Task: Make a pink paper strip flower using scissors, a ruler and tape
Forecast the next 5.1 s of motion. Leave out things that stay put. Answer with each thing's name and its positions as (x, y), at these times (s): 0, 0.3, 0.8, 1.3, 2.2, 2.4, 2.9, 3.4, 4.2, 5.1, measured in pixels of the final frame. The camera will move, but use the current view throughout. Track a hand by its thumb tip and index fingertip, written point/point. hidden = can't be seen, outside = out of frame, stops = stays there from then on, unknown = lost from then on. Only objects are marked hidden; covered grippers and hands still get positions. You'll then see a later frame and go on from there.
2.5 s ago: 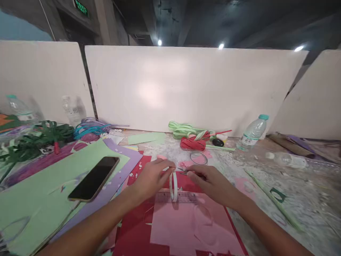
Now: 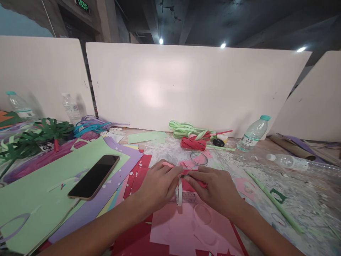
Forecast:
white tape roll: (180, 192) (180, 192) (178, 181) (187, 168) stops
small snip scissors: (191, 176) (191, 176) (197, 175) hidden hidden hidden hidden (209, 182) stops
small pink paper ring: (168, 165) (163, 161) (163, 160) (166, 163) (167, 164) (167, 163) (166, 163) (171, 169) (180, 181) (182, 184)
left hand: (177, 175)/(182, 174) (176, 169)/(177, 176) (174, 169)/(179, 165) (175, 176)/(184, 163) (178, 175)/(186, 164) (177, 175)/(185, 163) (179, 172)/(183, 159) (182, 175)/(182, 158) (178, 198)/(194, 164) (185, 181)/(192, 167)
right hand: (188, 176)/(189, 182) (189, 177)/(185, 173) (194, 171)/(198, 180) (188, 172)/(188, 178) (188, 173)/(188, 180) (188, 174)/(188, 181) (186, 173)/(185, 180) (183, 178)/(184, 185) (186, 177)/(182, 168) (183, 182)/(180, 172)

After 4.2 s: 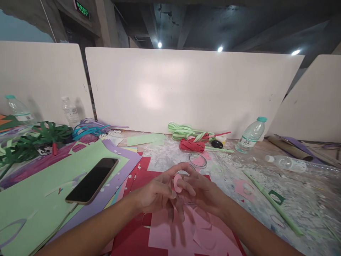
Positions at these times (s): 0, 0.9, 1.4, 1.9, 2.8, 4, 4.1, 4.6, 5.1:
small pink paper ring: (178, 183) (180, 186) (177, 179) (176, 178) (172, 167) (169, 175) (178, 205) hidden hidden
clear plastic ruler: (174, 201) (174, 201) (174, 201) (174, 201) (174, 201) (174, 201) (174, 201) (179, 191) (180, 204)
left hand: (176, 200)/(192, 166) (183, 183)/(191, 169) (181, 172)/(180, 174) (177, 170)/(176, 176) (171, 164)/(167, 171) (166, 175)/(162, 180) (171, 201)/(167, 208) (168, 204)/(162, 216) (166, 211)/(167, 210)
right hand: (184, 179)/(180, 170) (181, 184)/(179, 174) (182, 174)/(184, 163) (181, 175)/(184, 162) (216, 186)/(209, 168) (191, 200)/(180, 195) (191, 201)/(181, 195) (199, 195)/(192, 188) (200, 210)/(191, 204)

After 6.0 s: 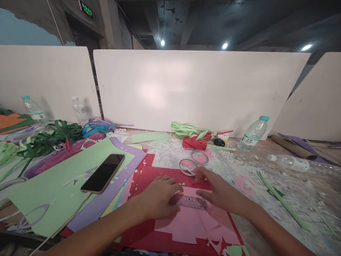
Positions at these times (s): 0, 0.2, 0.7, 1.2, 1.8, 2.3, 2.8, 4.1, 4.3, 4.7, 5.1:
white tape roll: (188, 167) (189, 168) (185, 161) (171, 163) (170, 164) (170, 167) stops
small snip scissors: (199, 177) (199, 177) (199, 177) (199, 177) (199, 177) (199, 177) (199, 177) (199, 177) (199, 177) (199, 177) (196, 169)
pink paper rectangle: (184, 238) (184, 238) (184, 238) (184, 238) (184, 238) (184, 238) (181, 234) (183, 183) (180, 176) (175, 163) (173, 157)
small white tape piece: hidden hidden hidden hidden hidden hidden hidden (194, 151) (196, 150) (198, 155) (199, 161)
left hand: (178, 207)/(179, 201) (183, 187)/(183, 184) (180, 167)/(182, 170) (164, 169)/(169, 171) (163, 171)/(168, 174) (182, 213)/(186, 200) (177, 208)/(180, 204) (180, 180)/(187, 186) unknown
right hand: (200, 191)/(197, 182) (200, 172)/(198, 163) (200, 168)/(199, 161) (200, 170)/(198, 161) (200, 173)/(197, 163) (198, 184)/(194, 169) (192, 239)/(179, 234) (196, 162)/(198, 156) (196, 160)/(199, 154) (202, 181)/(204, 174) (198, 174)/(200, 164)

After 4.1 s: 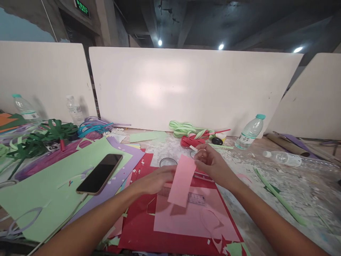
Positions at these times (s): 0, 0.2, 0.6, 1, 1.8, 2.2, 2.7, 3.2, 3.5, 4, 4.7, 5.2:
small snip scissors: (201, 176) (201, 176) (201, 176) (195, 167) (188, 204) (198, 165) (195, 178) (193, 175) (195, 162) (192, 165) stops
pink paper rectangle: (182, 181) (179, 175) (173, 162) (172, 156) (170, 155) (174, 156) (185, 168) (182, 165) (176, 157) (178, 161) stops
small white tape piece: (193, 149) (195, 149) (197, 154) (198, 159) (188, 195) (201, 161) hidden hidden hidden (189, 175) (191, 176) (190, 178)
right hand: (195, 160)/(197, 154) (195, 158)/(198, 152) (201, 179)/(202, 172) (197, 172)/(199, 162) (200, 210)/(196, 199) (195, 171)/(199, 166) (184, 176)/(185, 168) (187, 173)/(190, 176) (195, 161)/(202, 173) (194, 164)/(200, 177) (193, 164)/(198, 177) (192, 164)/(197, 179)

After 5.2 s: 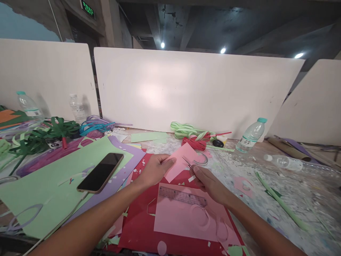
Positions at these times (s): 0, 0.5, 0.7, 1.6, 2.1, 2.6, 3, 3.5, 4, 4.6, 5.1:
small snip scissors: (192, 166) (192, 167) (192, 166) (192, 166) (191, 167) (191, 167) (191, 168) (210, 154) (211, 153) (209, 154) (185, 191)
pink paper rectangle: (180, 161) (181, 162) (181, 162) (180, 165) (181, 168) (180, 172) (179, 173) (178, 182) (172, 185) (177, 205) hidden
small pink paper piece: hidden hidden hidden hidden hidden hidden hidden (188, 172) (199, 174) (198, 173) (199, 224)
small white tape piece: (192, 178) (194, 180) (193, 179) (194, 181) (193, 181) (194, 181) (193, 181) (204, 162) (207, 161) (206, 161) (186, 201)
left hand: (175, 159)/(162, 165) (176, 159)/(163, 166) (177, 160)/(163, 166) (179, 162)/(164, 169) (179, 165)/(165, 170) (179, 167)/(165, 172) (180, 164)/(166, 170) (181, 175)/(171, 178) (177, 179)/(168, 176) (183, 207)/(183, 206) (160, 194)/(163, 197)
right hand: (194, 165)/(198, 180) (194, 165)/(197, 180) (193, 165)/(197, 179) (193, 166)/(200, 181) (192, 166)/(202, 180) (191, 166)/(202, 179) (193, 167)/(200, 181) (199, 164)/(204, 164) (197, 164)/(208, 165) (196, 164)/(206, 165) (194, 220)/(188, 204)

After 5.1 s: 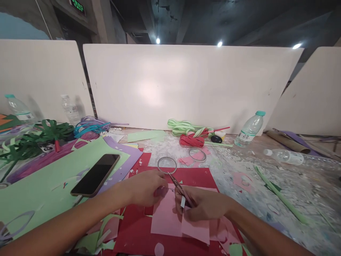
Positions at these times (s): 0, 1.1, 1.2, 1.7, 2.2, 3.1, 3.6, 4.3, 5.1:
small snip scissors: (181, 191) (194, 166) (194, 165) (203, 159) (184, 165) (184, 167) stops
small pink paper piece: (196, 225) (190, 194) (187, 190) (182, 164) (166, 156) (174, 163) (174, 164) (174, 165) (170, 165)
small white tape piece: (183, 202) (193, 175) (192, 174) (198, 165) (183, 175) (184, 181) (184, 182) stops
right hand: (191, 221)/(184, 204) (185, 183)/(190, 182) (183, 176)/(190, 177) (188, 164)/(197, 167) (185, 165)/(189, 178) (186, 167)/(190, 184) (187, 167)/(192, 185) (188, 167)/(193, 183) (188, 168)/(190, 185)

